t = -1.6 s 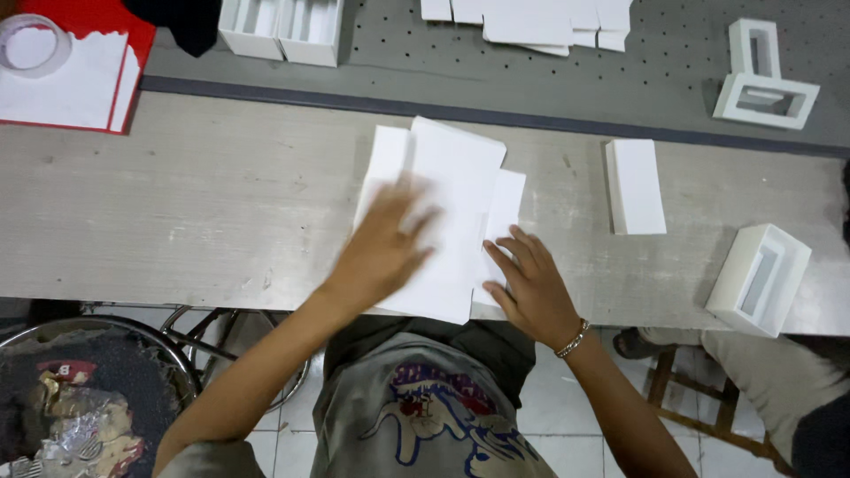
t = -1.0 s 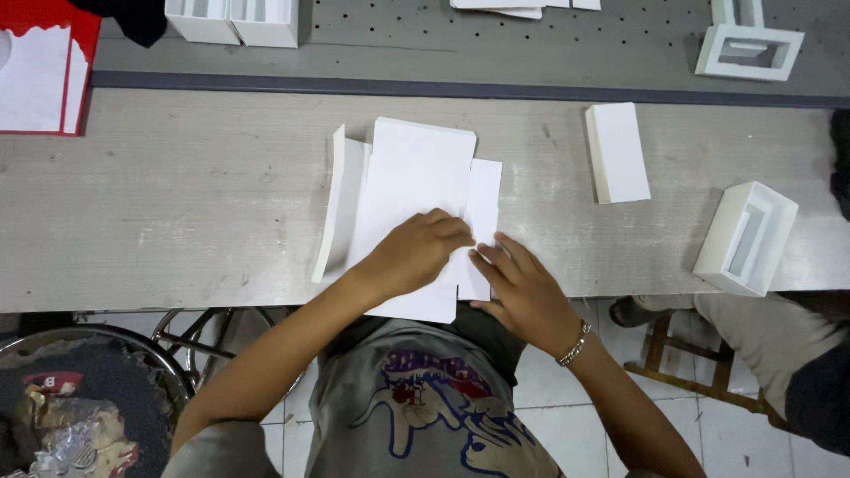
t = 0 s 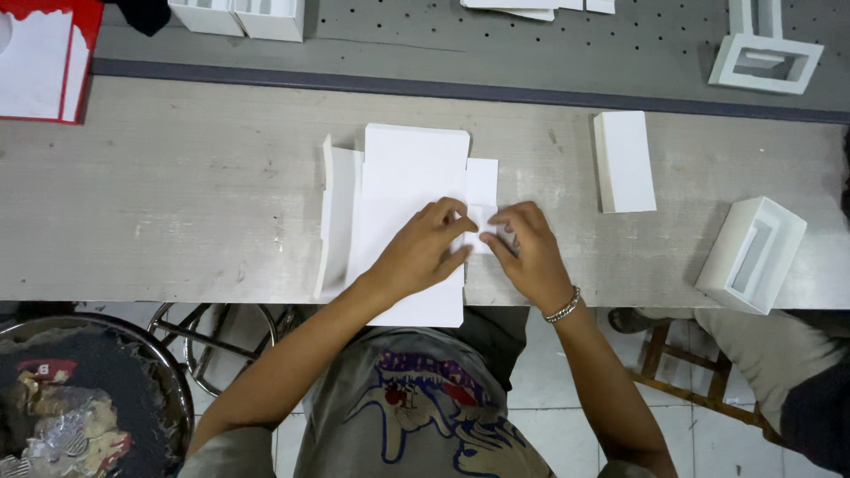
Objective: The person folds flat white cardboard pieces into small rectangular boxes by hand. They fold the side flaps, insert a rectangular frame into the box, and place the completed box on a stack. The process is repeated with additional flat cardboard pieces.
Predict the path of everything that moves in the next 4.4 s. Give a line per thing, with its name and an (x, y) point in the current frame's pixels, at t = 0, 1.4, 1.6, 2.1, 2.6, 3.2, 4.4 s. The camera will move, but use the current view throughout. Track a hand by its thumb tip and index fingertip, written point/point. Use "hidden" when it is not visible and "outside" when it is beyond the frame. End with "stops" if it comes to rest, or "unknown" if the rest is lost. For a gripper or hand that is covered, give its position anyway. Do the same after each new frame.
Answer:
white cardboard box blank: (413, 224) (487, 203) (481, 206) (482, 201) (489, 240) (486, 227) (485, 227)
left hand: (466, 252)/(475, 231) (425, 255)/(428, 257) (364, 210)/(382, 197) (412, 323)/(421, 240) (419, 305)/(414, 263) (408, 247)/(407, 224) (408, 251)/(410, 241)
right hand: (484, 236)/(491, 223) (502, 259)/(489, 244) (460, 263)/(446, 242) (423, 317)/(411, 251) (418, 295)/(416, 263) (429, 240)/(436, 211) (535, 288)/(545, 244)

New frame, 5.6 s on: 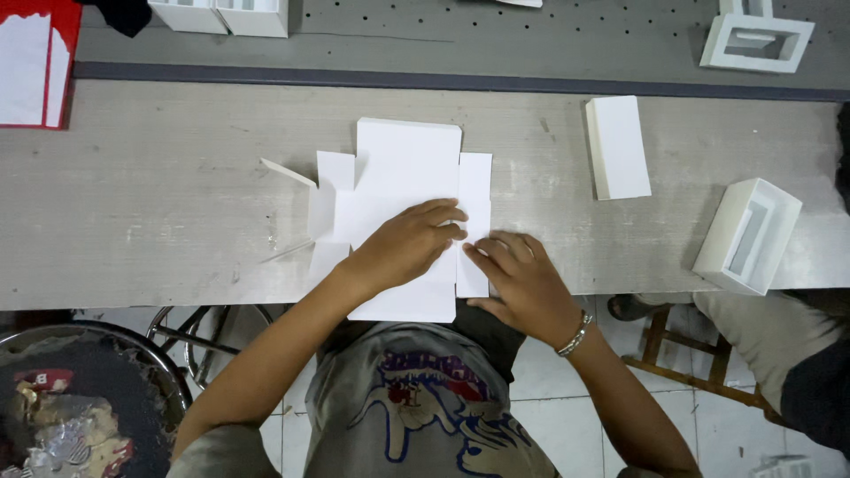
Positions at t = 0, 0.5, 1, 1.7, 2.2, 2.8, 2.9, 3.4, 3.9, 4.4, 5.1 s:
white cardboard box blank: (405, 220) (404, 226) (406, 222) (404, 225) (408, 208) (468, 199) (459, 209) (450, 220) (448, 217) (444, 218) (430, 211)
left hand: (446, 243)/(462, 238) (438, 245)/(460, 239) (459, 238)/(473, 196) (456, 252)/(472, 228) (463, 247)/(497, 206) (387, 239)/(393, 233) (413, 300)/(420, 250) (394, 289)/(395, 260) (380, 254)/(368, 213) (394, 265)/(358, 223) (371, 248)/(385, 238)
right hand: (468, 298)/(465, 250) (488, 263)/(467, 251) (483, 234)/(497, 205) (478, 254)/(475, 228) (530, 222)/(517, 191) (440, 305)/(442, 248) (417, 311)/(424, 254) (414, 300)/(401, 257) (401, 247)/(407, 229) (397, 257)/(404, 210) (498, 280)/(499, 238)

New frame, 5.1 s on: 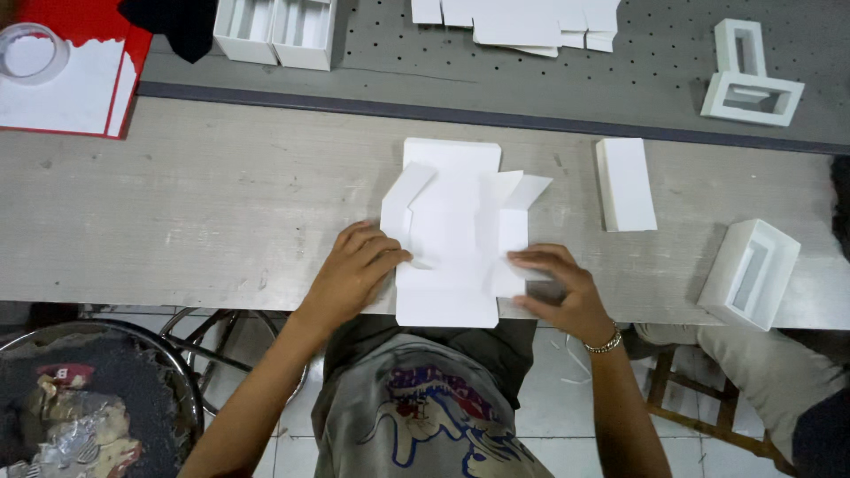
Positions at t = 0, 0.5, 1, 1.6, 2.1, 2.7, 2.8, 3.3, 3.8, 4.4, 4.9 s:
white cardboard box blank: (450, 232) (449, 223) (446, 223) (446, 222) (448, 219) (450, 214) (449, 213) (452, 201) (455, 193) (461, 201) (459, 200)
left hand: (392, 264)/(406, 256) (421, 248)/(424, 243) (428, 242)/(422, 243) (431, 241)/(425, 240) (413, 313)/(432, 250) (403, 262)/(434, 250) (406, 256)/(432, 249) (409, 242)/(417, 196) (412, 237)/(422, 221) (425, 233)/(424, 226) (424, 232)/(428, 237)
right hand: (511, 301)/(514, 261) (472, 254)/(468, 243) (465, 248)/(467, 247) (460, 246)/(461, 247) (471, 329)/(460, 247) (476, 270)/(462, 252) (474, 259)/(460, 252) (485, 237)/(515, 213) (472, 245)/(477, 219) (471, 249)/(480, 237) (469, 245)/(476, 244)

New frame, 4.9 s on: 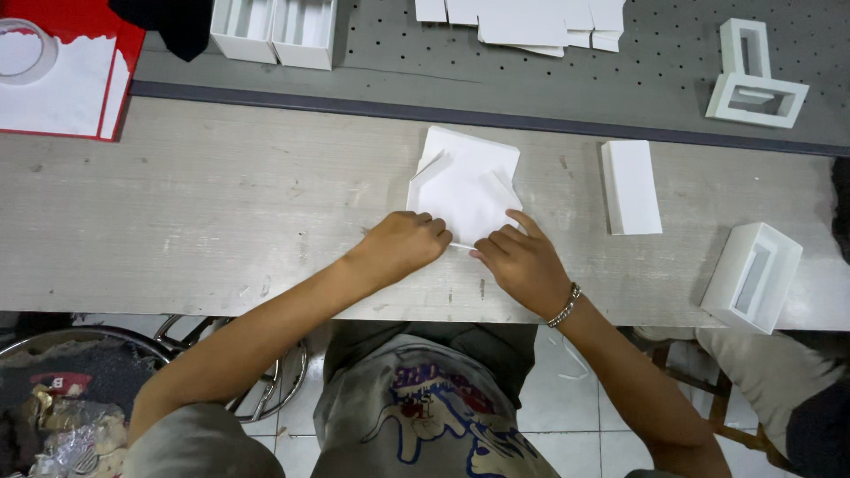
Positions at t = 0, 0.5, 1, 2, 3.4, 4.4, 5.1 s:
white cardboard box blank: (464, 206) (457, 210) (458, 212) (457, 201) (446, 208) (465, 210) (468, 244)
left hand: (428, 238)/(432, 243) (447, 259)/(459, 259) (457, 266)/(463, 273) (461, 260)/(455, 243) (425, 267)/(434, 263) (445, 253)/(442, 244) (451, 305)/(447, 284)
right hand: (474, 251)/(481, 250) (475, 275)/(485, 259) (494, 255)/(482, 247) (486, 267)/(480, 256) (451, 270)/(452, 264) (481, 253)/(494, 249) (519, 228)/(515, 211)

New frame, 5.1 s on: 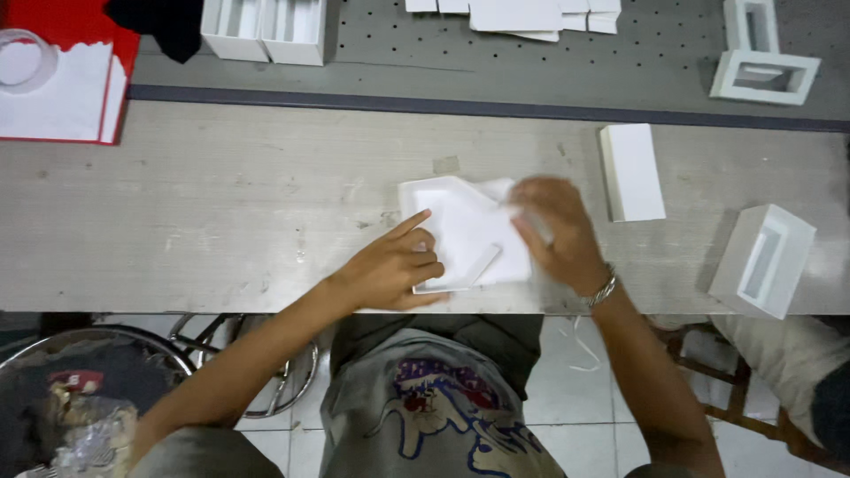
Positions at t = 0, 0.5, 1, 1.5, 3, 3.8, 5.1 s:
white cardboard box blank: (462, 235) (451, 216) (446, 215) (446, 214) (446, 212) (448, 186) (447, 196)
left hand: (446, 297)/(442, 275) (415, 237)/(413, 231) (429, 217)/(424, 214) (431, 213)/(430, 211) (386, 249)/(430, 215) (408, 210)/(418, 160) (451, 230)/(452, 224)
right hand: (513, 217)/(509, 200) (498, 242)/(485, 235) (462, 223)/(463, 222) (463, 219)/(458, 210) (478, 262)/(462, 212) (484, 200)/(515, 182) (482, 257)/(481, 218)

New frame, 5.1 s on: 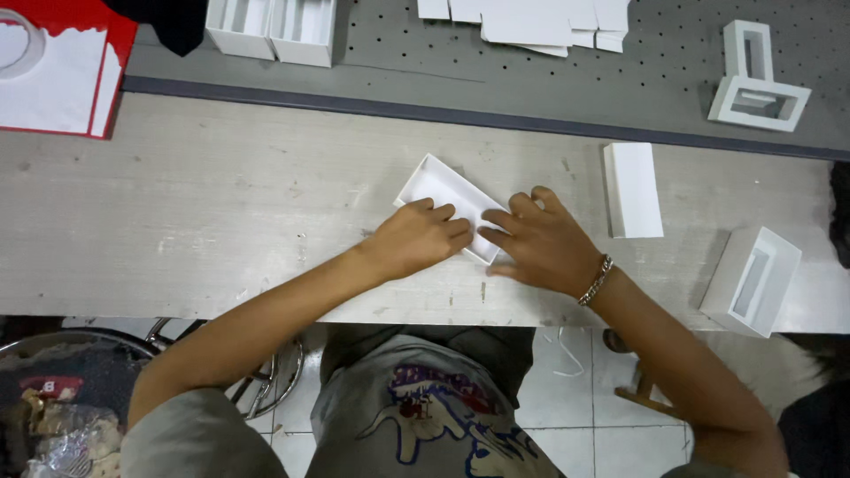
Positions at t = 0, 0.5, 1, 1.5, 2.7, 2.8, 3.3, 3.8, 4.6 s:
white cardboard box blank: (454, 208) (443, 205) (444, 205) (449, 210) (472, 247) (470, 250) (468, 252) (473, 249) (473, 260)
left hand: (457, 243)/(459, 237) (446, 245)/(447, 235) (452, 245)/(446, 237) (452, 245)/(444, 237) (433, 283)/(433, 286) (432, 285)/(432, 287) (434, 327)/(430, 294) (448, 304)/(445, 258) (450, 299)/(454, 261)
right hand: (487, 271)/(488, 233) (481, 237)/(474, 239) (481, 253)/(475, 253) (472, 265)/(472, 253) (446, 295)/(453, 286) (446, 298)/(452, 289) (443, 299)/(451, 286) (439, 295)/(439, 285) (634, 203)/(663, 189)

